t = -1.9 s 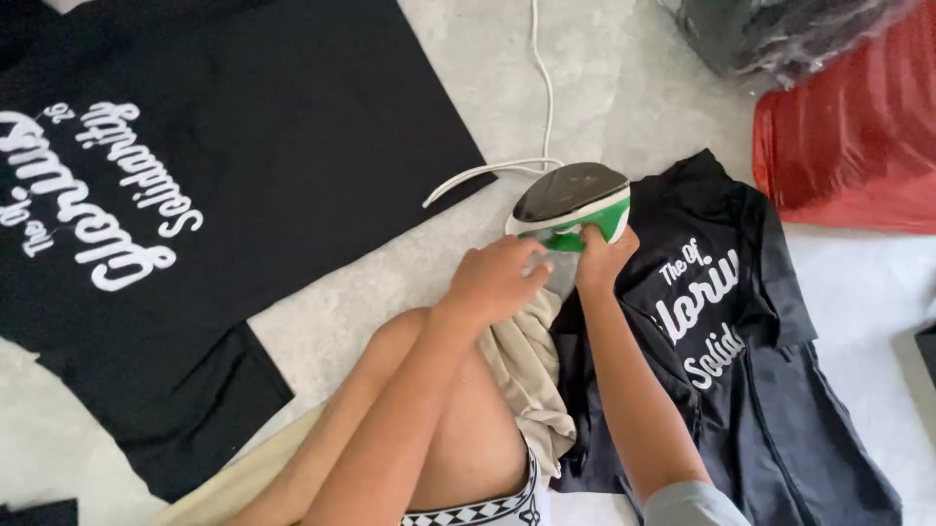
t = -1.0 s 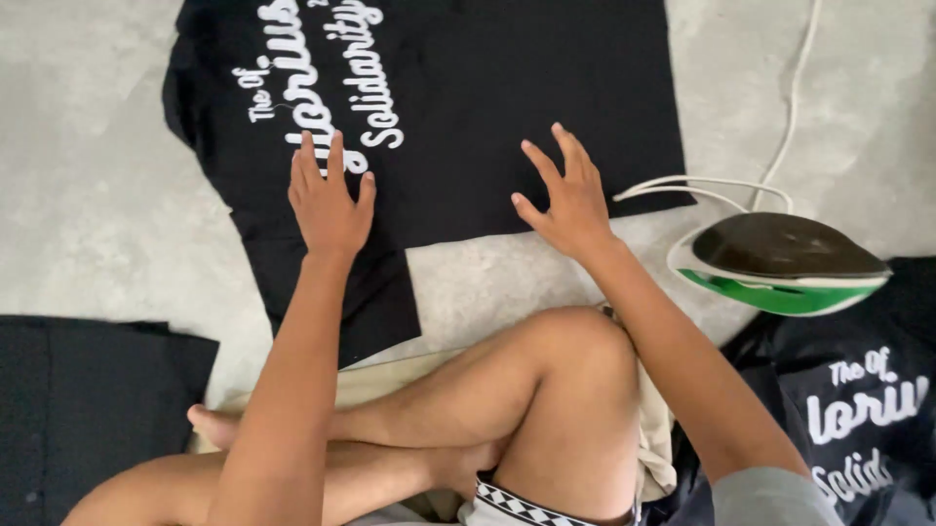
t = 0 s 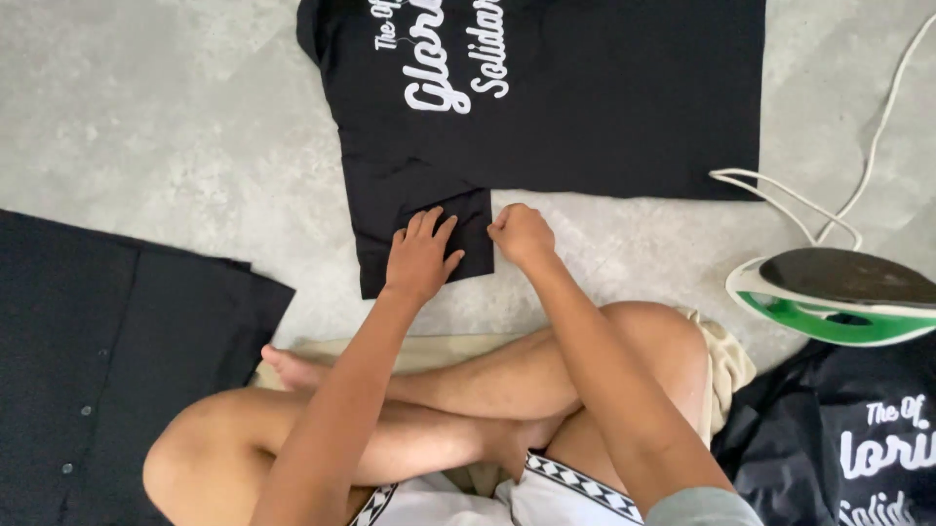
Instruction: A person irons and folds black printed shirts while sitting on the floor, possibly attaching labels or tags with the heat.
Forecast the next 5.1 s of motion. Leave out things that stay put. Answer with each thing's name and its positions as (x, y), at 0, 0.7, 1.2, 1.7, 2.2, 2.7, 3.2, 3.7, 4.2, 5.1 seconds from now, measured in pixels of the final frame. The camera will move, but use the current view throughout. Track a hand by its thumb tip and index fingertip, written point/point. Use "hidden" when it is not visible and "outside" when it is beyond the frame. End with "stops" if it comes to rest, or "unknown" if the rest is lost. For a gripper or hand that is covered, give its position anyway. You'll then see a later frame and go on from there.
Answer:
left hand: (461, 254)/(453, 221) (480, 292)/(467, 263) (457, 273)/(466, 282) (436, 261)/(451, 272) (444, 248)/(446, 229) (451, 168)/(463, 147) (467, 170)/(462, 142) (478, 210)/(461, 144) (485, 235)/(463, 147) (482, 237)/(463, 146)
right hand: (489, 231)/(495, 231) (485, 248)/(483, 241) (473, 197)/(471, 198) (475, 176)/(475, 170) (466, 203)/(470, 187) (463, 203)/(465, 201) (477, 215)/(472, 222) (477, 210)/(490, 197) (501, 210)/(500, 225) (482, 207)/(487, 208)

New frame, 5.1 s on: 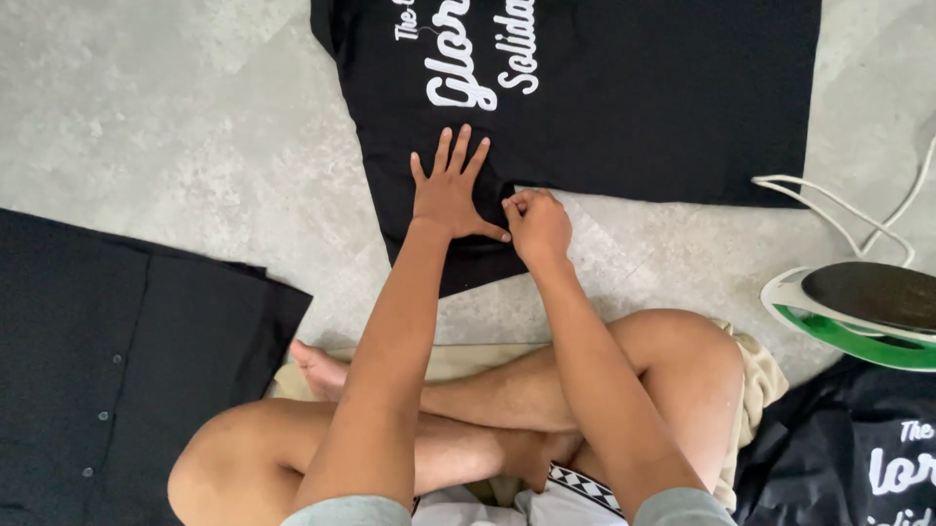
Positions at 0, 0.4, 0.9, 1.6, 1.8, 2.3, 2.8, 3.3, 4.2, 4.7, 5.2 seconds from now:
green and white iron: (857, 314) (857, 314) (857, 314) (857, 314) (857, 314) (857, 314) (857, 314) (857, 314) (857, 314) (844, 294) (825, 293)
black shirt with white lettering: (563, 61) (560, 52) (560, 53) (556, 52) (556, 35) (558, 36) (572, 40) stops
left hand: (506, 239)/(487, 140) (505, 244)/(486, 140) (502, 247)/(486, 139) (498, 248)/(483, 140) (500, 247)/(483, 137) (491, 255)/(484, 143) (435, 254)/(391, 202) (427, 284)/(376, 223) (802, 365)/(784, 351) (805, 380)/(802, 337) (843, 378)/(853, 329)
right hand: (505, 204)/(509, 205) (518, 203)/(520, 209) (514, 215)/(516, 223) (503, 251)/(516, 244) (520, 243)/(521, 246) (520, 270)/(526, 263) (458, 230)/(465, 190) (458, 256)/(475, 210) (915, 373)/(920, 375) (840, 322)/(861, 324) (821, 320)/(824, 322)

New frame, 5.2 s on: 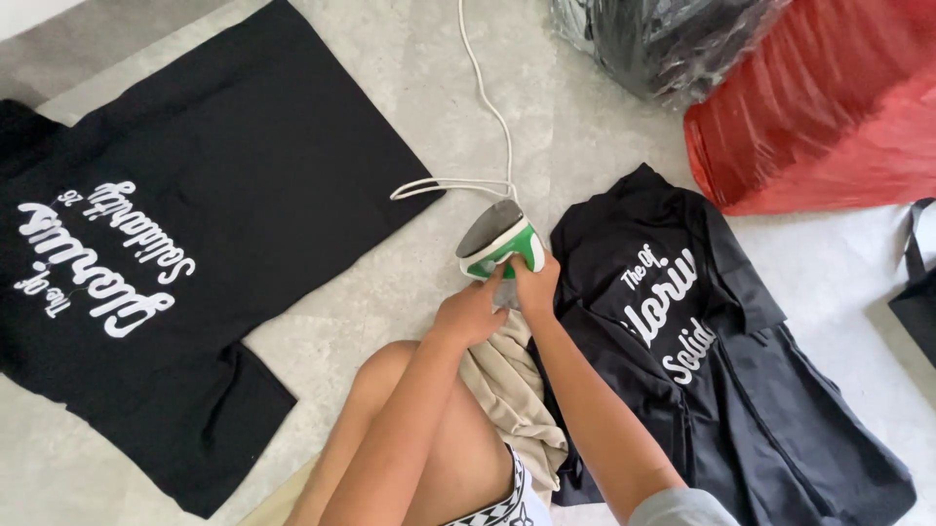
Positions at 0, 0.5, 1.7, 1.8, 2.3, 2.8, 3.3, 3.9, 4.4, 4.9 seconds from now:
green and white iron: (500, 244) (337, 250) (118, 432) (130, 443) (177, 466) (161, 475) (173, 482) (181, 478) (176, 441) (142, 445)
left hand: (507, 311)/(501, 268) (289, 369)/(284, 347) (269, 509)/(261, 462) (270, 499)/(270, 457) (264, 519)/(255, 474) outside/(226, 518) outside outside/(141, 510) (183, 519)/(193, 519) (193, 521)/(204, 518)
right hand: (518, 261)/(521, 261) (356, 256)/(371, 231) (74, 440)/(121, 396) (102, 458)/(130, 415) (164, 474)/(189, 428) (131, 490)/(171, 439) (148, 502)/(176, 451) (156, 494)/(190, 441) (130, 442)/(175, 399) (92, 453)/(139, 405)

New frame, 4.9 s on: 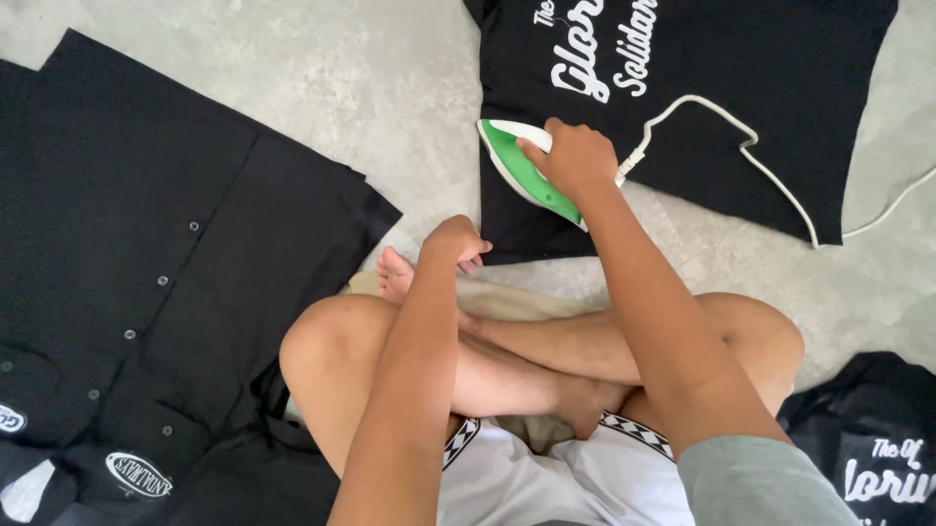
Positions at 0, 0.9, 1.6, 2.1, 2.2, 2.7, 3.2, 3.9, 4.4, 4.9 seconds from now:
green and white iron: (532, 168) (561, 225) (558, 244) (562, 232) (571, 218) (574, 219) (593, 211) (579, 209) (606, 211) (573, 222)
left hand: (487, 248)/(476, 251) (493, 260)/(483, 257) (484, 216)/(478, 229) (481, 226)/(475, 229) stops
right hand: (518, 139)/(551, 140) (547, 215)/(577, 206) (555, 256)/(580, 234) (550, 227)/(584, 219) (560, 202)/(597, 207) (565, 201)/(596, 199) (591, 191)/(620, 193) (571, 197)/(608, 194) (595, 204)/(629, 196) (565, 224)/(596, 208)

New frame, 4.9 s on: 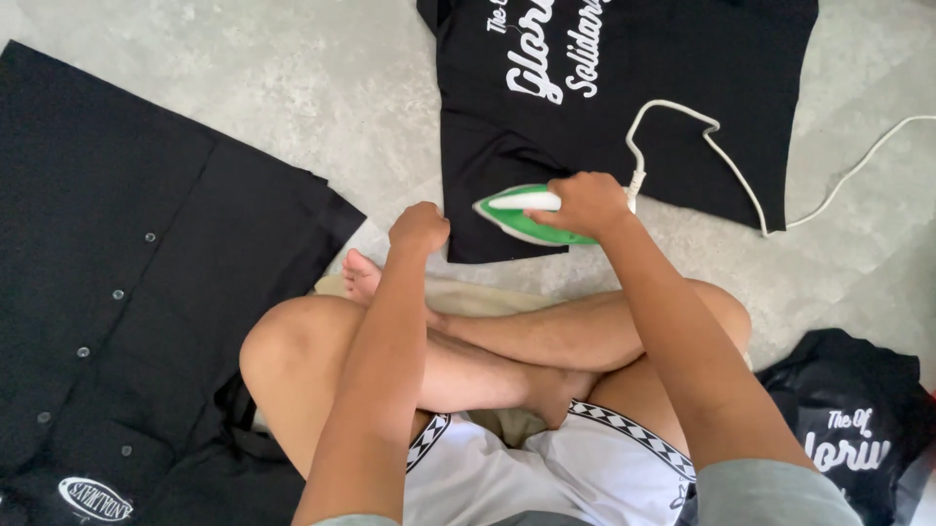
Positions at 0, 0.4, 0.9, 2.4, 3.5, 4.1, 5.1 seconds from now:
green and white iron: (535, 213) (525, 225) (544, 206) (815, 282) (827, 300) stops
black shirt with white lettering: (620, 67) (620, 67) (620, 67) (620, 67) (620, 67) (614, 53) (561, 85)
left hand: (444, 222)/(437, 225) (441, 213)/(437, 217) (450, 208)/(441, 221) (884, 327)/(854, 320) (813, 306)/(795, 312) (463, 130)/(439, 122) (371, 114)/(362, 122)
right hand: (527, 214)/(557, 199) (514, 228)/(547, 214) (542, 193)/(577, 201) (844, 311)/(810, 327) (850, 351)/(869, 365) (638, 225)/(639, 195) (572, 230)/(570, 214)

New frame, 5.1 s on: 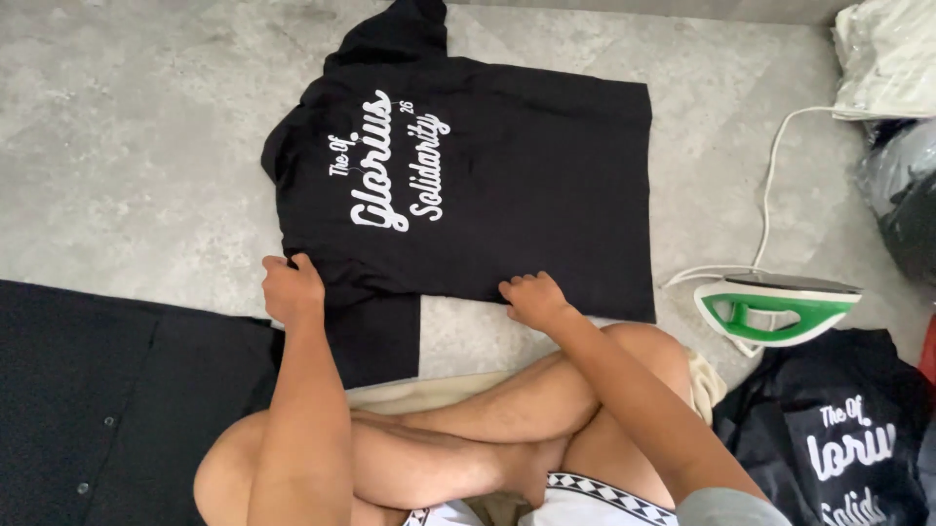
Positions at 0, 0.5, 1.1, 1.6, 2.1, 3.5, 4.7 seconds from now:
black shirt with white lettering: (468, 178) (478, 215) (480, 217) (487, 214) (479, 214) (484, 216) (465, 204)
left hand: (292, 260)/(286, 268) (352, 337)/(315, 341) (440, 351)/(434, 327) (494, 329)/(494, 317) (468, 351)/(468, 326) (289, 259)/(275, 254) (275, 247)/(253, 238)
right hand: (510, 307)/(505, 291) (542, 331)/(542, 331) (525, 353)/(532, 346) (581, 322)/(592, 316) (579, 346)/(582, 332) (375, 298)/(370, 285) (304, 169)/(313, 149)

